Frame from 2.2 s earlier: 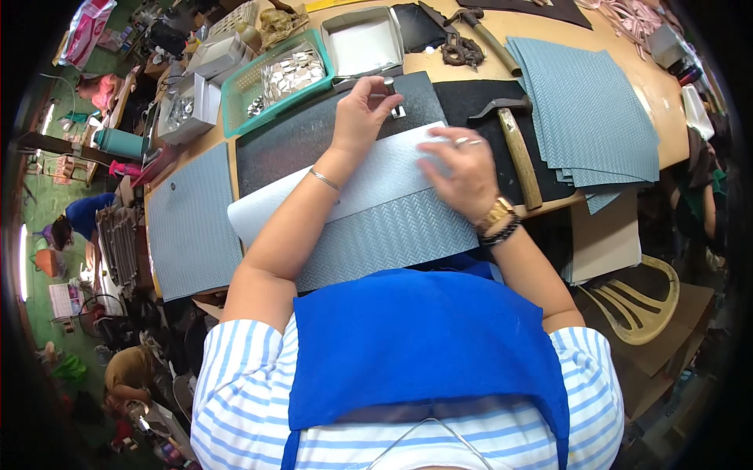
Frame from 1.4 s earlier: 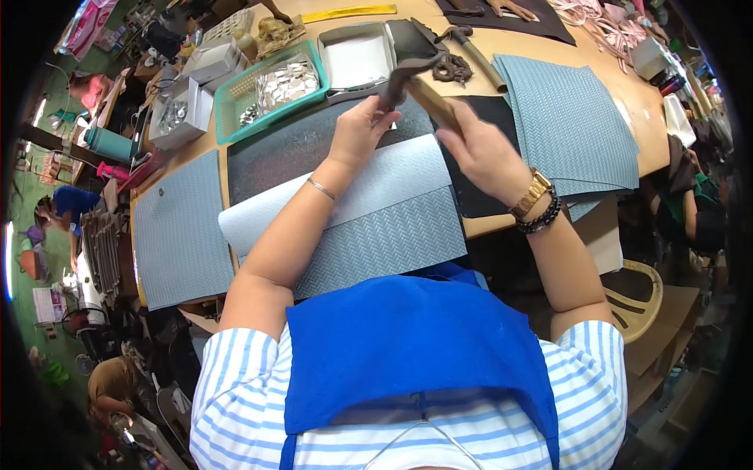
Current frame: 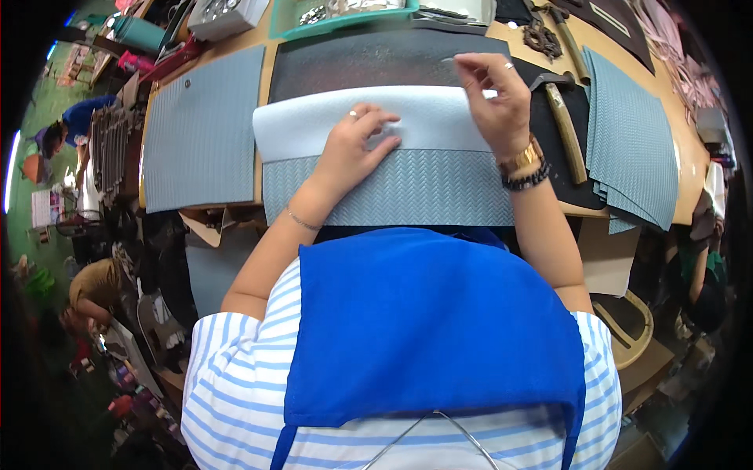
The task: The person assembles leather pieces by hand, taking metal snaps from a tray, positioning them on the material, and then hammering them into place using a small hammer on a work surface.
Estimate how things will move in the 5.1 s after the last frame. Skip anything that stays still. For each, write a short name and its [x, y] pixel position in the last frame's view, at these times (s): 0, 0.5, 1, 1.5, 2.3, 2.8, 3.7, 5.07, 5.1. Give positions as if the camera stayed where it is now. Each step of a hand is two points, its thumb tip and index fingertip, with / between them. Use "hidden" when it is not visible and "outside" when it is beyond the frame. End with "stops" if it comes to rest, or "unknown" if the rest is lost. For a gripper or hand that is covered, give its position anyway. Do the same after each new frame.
wooden-handled cobbler's hammer: [565, 126] [565, 126] [565, 126] [565, 126] [565, 126] [565, 126] [565, 126] [448, 151] [450, 149]
small metal backing washer: [448, 60] [398, 118] [394, 127] [394, 127] hidden hidden [391, 130] stops
left hand: [398, 141]/[399, 124] [387, 123]/[392, 111] [387, 125]/[384, 111] [386, 126]/[385, 117] [395, 132]/[392, 131] [395, 133]/[393, 130] [386, 128]/[389, 120] [386, 134]/[383, 127] [385, 134]/[383, 128]
right hand: [457, 69]/[456, 62] [403, 118]/[407, 113] [399, 123]/[404, 117] [400, 128]/[404, 122] outside [478, 13]/[471, 14] [412, 131]/[408, 106] [459, 189]/[464, 137] [459, 189]/[461, 137]

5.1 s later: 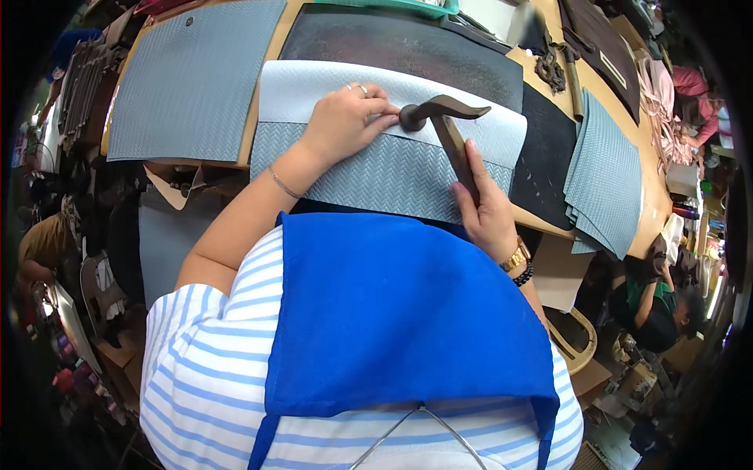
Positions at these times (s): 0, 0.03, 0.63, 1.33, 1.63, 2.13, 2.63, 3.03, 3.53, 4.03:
wooden-handled cobbler's hammer: [454, 150] [456, 149] [453, 130] [548, 166] [548, 172] stops
blue woven leather sheet: [386, 143] [386, 143] [386, 143] [393, 116] [392, 107] [180, 89] [190, 64] stops
blue woven leather sheet: [609, 174] [609, 174] [609, 174] [609, 174] [609, 174] [609, 174] [592, 143] [441, 120] [416, 117] [416, 117]
left hand: [395, 120]/[393, 113] [394, 120]/[393, 113] [400, 139]/[399, 72] [345, 7]/[312, 20] [329, 70]/[314, 54] [169, 72]/[131, 58] [214, 61]/[181, 50] [356, 88]/[353, 77] outside outside
right hand: [456, 188]/[474, 141] [455, 188]/[470, 140] [474, 170]/[460, 119] [554, 183]/[566, 170] [583, 176]/[603, 173] [581, 169]/[600, 163] [607, 158]/[603, 152] [412, 148]/[410, 107] [421, 125]/[437, 92] unknown

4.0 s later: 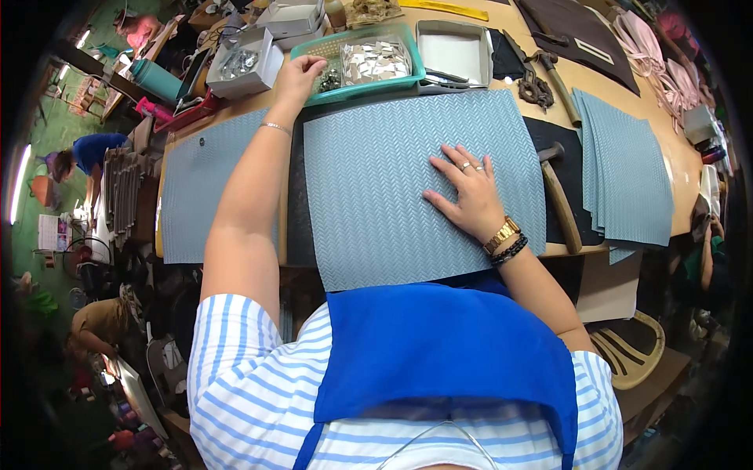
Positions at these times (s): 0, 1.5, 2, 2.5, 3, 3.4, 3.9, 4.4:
blue woven leather sheet: [421, 190] [421, 190] [421, 190] [421, 193] [422, 196] [423, 199] [422, 218] [424, 220]
round metal snap: [324, 62] [417, 110] [411, 109] [415, 111] hidden hidden hidden hidden
left hand: [324, 60]/[323, 60] [402, 108]/[398, 93] [406, 102]/[403, 99] [408, 113]/[408, 106] [404, 143]/[411, 140] [409, 150]/[413, 149] [425, 206]/[421, 196] [428, 199]/[424, 196]

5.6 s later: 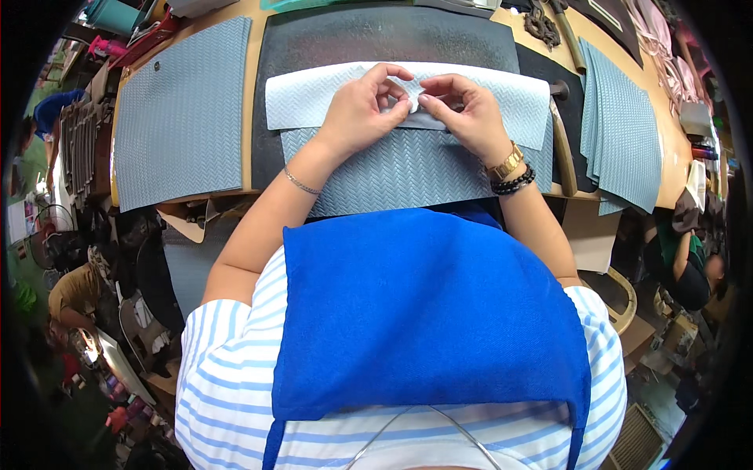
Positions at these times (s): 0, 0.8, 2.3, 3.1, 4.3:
left hand: [409, 104]/[407, 80] [408, 105]/[406, 81] [418, 109]/[414, 109] [417, 108]/[412, 107] [416, 119]/[415, 88]
right hand: [422, 99]/[422, 87] [423, 100]/[424, 92] outside outside [440, 49]/[424, 44]

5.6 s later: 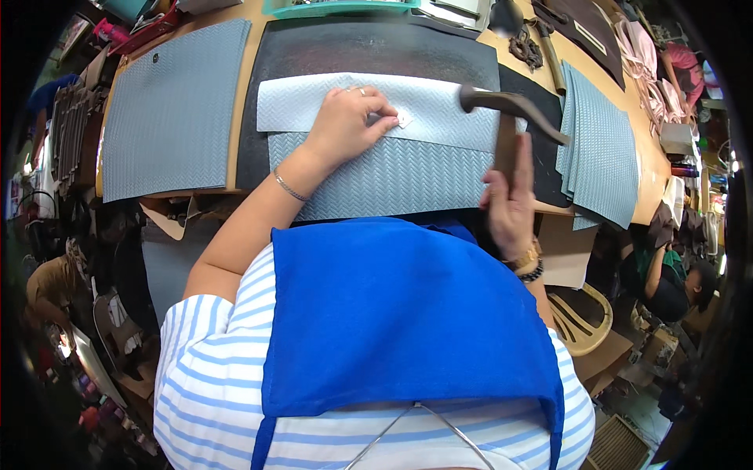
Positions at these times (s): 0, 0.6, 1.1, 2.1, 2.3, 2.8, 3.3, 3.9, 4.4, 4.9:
wooden-handled cobbler's hammer: [507, 147] [455, 127] [453, 141] [548, 148] stops
blue woven leather sheet: [386, 148] [386, 148] [386, 148] [375, 108] [239, 105] [165, 100] stops
blue woven leather sheet: [606, 148] [606, 148] [606, 148] [606, 148] [606, 148] [589, 140] [441, 115] [376, 123] stops
round metal snap: hidden hidden hidden [385, 33] [310, 24] [157, 47] stops
left hand: [394, 122]/[391, 117] [403, 130]/[402, 80] [402, 135]/[395, 62] [281, 86]/[266, 64] [127, 80]/[128, 61] [176, 104]/[141, 103] [368, 118]/[362, 106] outside outside [386, 80]/[381, 61]
right hand: [491, 174]/[519, 133] [459, 158]/[457, 105] [457, 169]/[458, 119] [576, 137]/[591, 131] [582, 138]/[595, 130] [600, 141]/[603, 138] [389, 133]/[371, 108] [409, 122]/[414, 92] [413, 119]/[418, 93] [397, 101]/[399, 77]

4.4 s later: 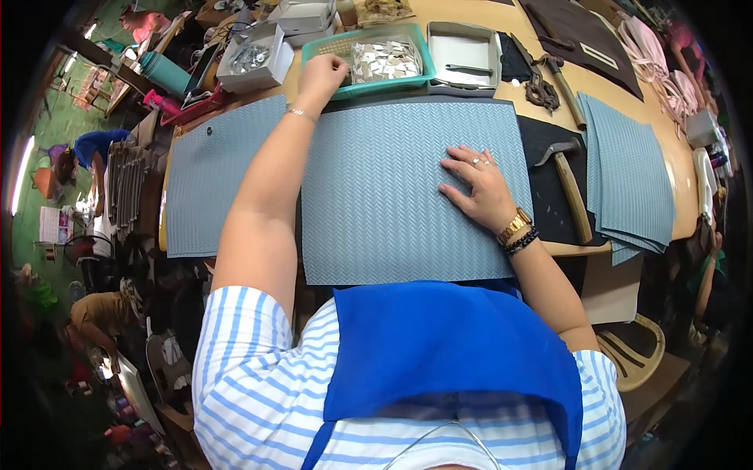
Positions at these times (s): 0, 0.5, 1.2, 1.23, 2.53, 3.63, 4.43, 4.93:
blue woven leather sheet: [412, 193] [412, 193] [412, 193] [412, 193] [412, 215] [413, 224] stops
round metal snap: hidden [419, 161] [411, 114] [411, 114] hidden hidden hidden hidden
small white backing square: hidden hidden hidden hidden hidden hidden [404, 72] [416, 185]
left hand: [342, 69]/[338, 69] [412, 158]/[404, 140] [401, 112]/[397, 104] [402, 111]/[398, 105] [415, 178]/[413, 168] [422, 207]/[417, 205] [418, 204]/[417, 201] [406, 188]/[410, 188]
right hand: [443, 188]/[443, 162] [424, 177]/[421, 154] [413, 121]/[419, 111] [412, 121]/[418, 111] [431, 180]/[433, 171] [402, 70]/[398, 65] [405, 76]/[406, 69] [423, 191]/[422, 179]

